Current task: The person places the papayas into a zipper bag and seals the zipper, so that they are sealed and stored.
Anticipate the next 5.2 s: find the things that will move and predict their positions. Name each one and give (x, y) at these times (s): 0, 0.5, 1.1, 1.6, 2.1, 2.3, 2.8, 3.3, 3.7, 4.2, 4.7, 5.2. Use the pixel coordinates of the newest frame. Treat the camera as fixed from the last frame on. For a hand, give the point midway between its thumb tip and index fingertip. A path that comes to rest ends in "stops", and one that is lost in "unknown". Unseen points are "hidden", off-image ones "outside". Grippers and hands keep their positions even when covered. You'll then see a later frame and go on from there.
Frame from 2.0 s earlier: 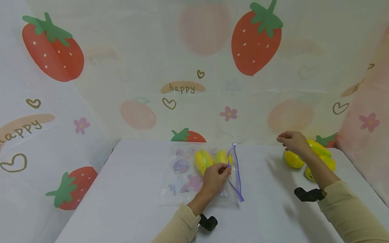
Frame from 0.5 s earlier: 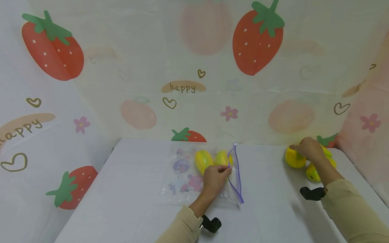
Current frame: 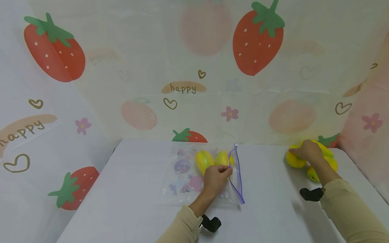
yellow papaya: (297, 157) (296, 157) (295, 157) (294, 156) (294, 156) (293, 157) (282, 157) (273, 157) (267, 158) (261, 160) (255, 161) (250, 164)
right hand: (287, 149) (285, 152) (285, 152) (284, 152) (284, 152) (284, 152) (275, 151) (267, 152) (261, 153) (255, 154) (250, 155) (245, 158)

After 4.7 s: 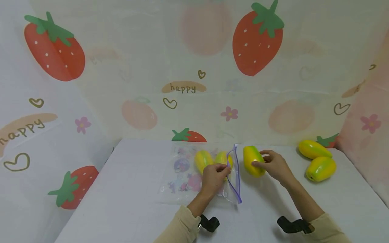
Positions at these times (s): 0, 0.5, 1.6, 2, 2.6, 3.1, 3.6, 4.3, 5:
yellow papaya: (254, 161) (249, 164) (239, 167) (238, 167) (234, 166) (231, 166) (227, 166) (220, 163) (219, 164)
right hand: (249, 155) (244, 157) (234, 161) (232, 160) (230, 160) (230, 160) (227, 159) (225, 159) (233, 154)

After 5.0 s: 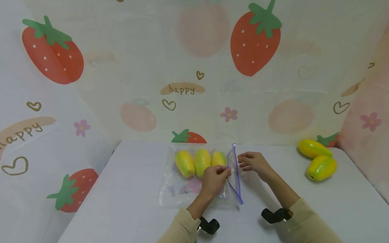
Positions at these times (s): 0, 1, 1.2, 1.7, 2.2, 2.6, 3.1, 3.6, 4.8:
right hand: (233, 155) (253, 143) (258, 141) (271, 138) (285, 139) (299, 141) (313, 145) (323, 151) (317, 159)

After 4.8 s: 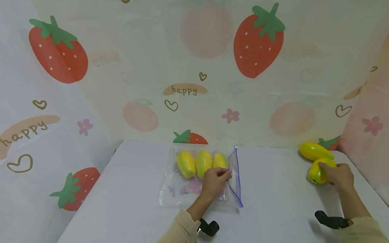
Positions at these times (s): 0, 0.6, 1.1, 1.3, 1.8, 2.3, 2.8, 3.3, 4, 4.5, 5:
yellow papaya: (322, 171) (323, 171) (327, 172) (331, 171) (330, 166) (322, 161) (311, 157) (298, 159) (284, 162) (270, 169) (262, 174)
right hand: (319, 162) (318, 162) (325, 163) (329, 162) (329, 156) (320, 152) (307, 148) (293, 148) (278, 151) (262, 157) (253, 162)

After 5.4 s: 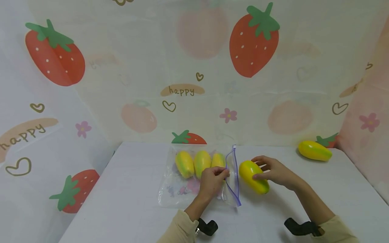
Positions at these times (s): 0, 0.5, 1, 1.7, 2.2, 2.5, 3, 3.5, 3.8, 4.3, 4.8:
yellow papaya: (253, 178) (246, 185) (245, 188) (241, 187) (239, 187) (235, 187) (229, 188) (221, 189) (220, 190) stops
right hand: (245, 166) (238, 174) (235, 178) (232, 177) (236, 180) (232, 180) (228, 179) (225, 180) (226, 181) (232, 176) (236, 169)

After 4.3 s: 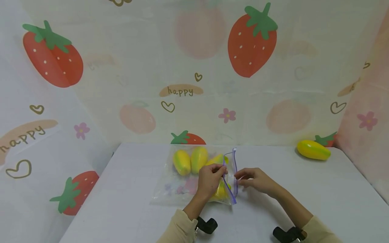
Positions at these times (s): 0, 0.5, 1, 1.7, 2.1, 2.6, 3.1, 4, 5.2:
right hand: (231, 175) (235, 168) (242, 161) (256, 148) (266, 144) (277, 137) (286, 135) (303, 142) (301, 147)

